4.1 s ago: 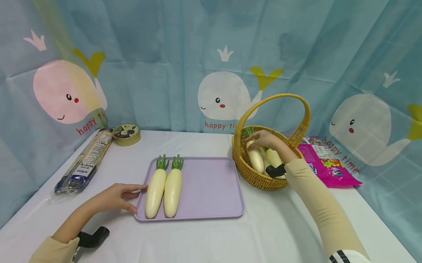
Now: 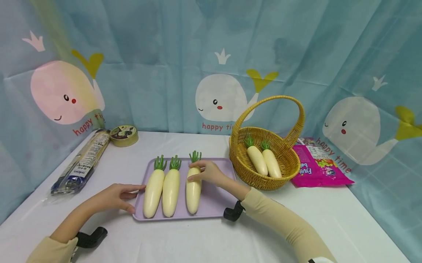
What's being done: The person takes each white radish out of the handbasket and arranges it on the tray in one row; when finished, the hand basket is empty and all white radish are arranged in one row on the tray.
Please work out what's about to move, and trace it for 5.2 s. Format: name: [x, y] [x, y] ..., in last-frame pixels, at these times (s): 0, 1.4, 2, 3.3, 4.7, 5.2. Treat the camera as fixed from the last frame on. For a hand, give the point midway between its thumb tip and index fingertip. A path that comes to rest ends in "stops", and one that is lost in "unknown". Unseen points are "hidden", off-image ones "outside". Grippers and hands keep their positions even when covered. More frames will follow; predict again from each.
right hand: [183, 174] [186, 173] [218, 155] [245, 131] [244, 146] [245, 146]

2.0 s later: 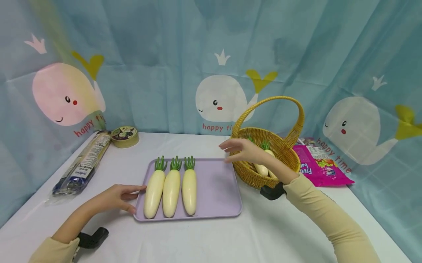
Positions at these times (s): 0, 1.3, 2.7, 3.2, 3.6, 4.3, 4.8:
white radish with green top: [260, 167] [260, 167] [256, 157] [256, 156] [254, 153] [254, 145] [254, 142]
right hand: [218, 155] [245, 131] [244, 147] [245, 146] [246, 140] [249, 131] [252, 128]

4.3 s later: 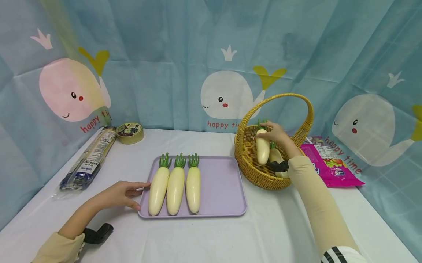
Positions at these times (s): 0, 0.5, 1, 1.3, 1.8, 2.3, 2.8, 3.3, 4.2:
white radish with green top: [262, 146] [262, 144] [264, 146] [267, 147] [266, 155] [269, 168] [264, 185] [242, 188] [216, 185]
right hand: [255, 130] [258, 126] [260, 126] [262, 126] [260, 133] [259, 145] [252, 160] [230, 164] [205, 166]

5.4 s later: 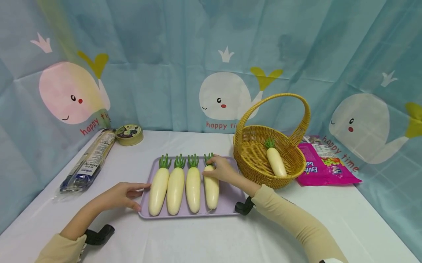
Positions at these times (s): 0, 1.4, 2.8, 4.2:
right hand: [199, 170] [215, 151] [260, 131] [262, 151]

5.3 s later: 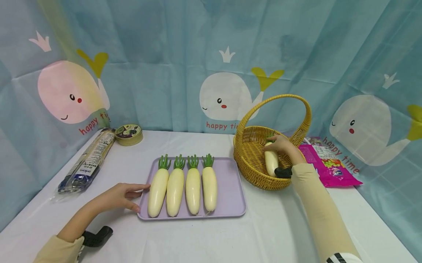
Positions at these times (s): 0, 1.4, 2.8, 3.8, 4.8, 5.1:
white radish with green top: [272, 159] [270, 151] [272, 163] [259, 183] [230, 184] [229, 185]
right hand: [261, 144] [266, 130] [265, 136] [243, 154] [216, 161] [217, 163]

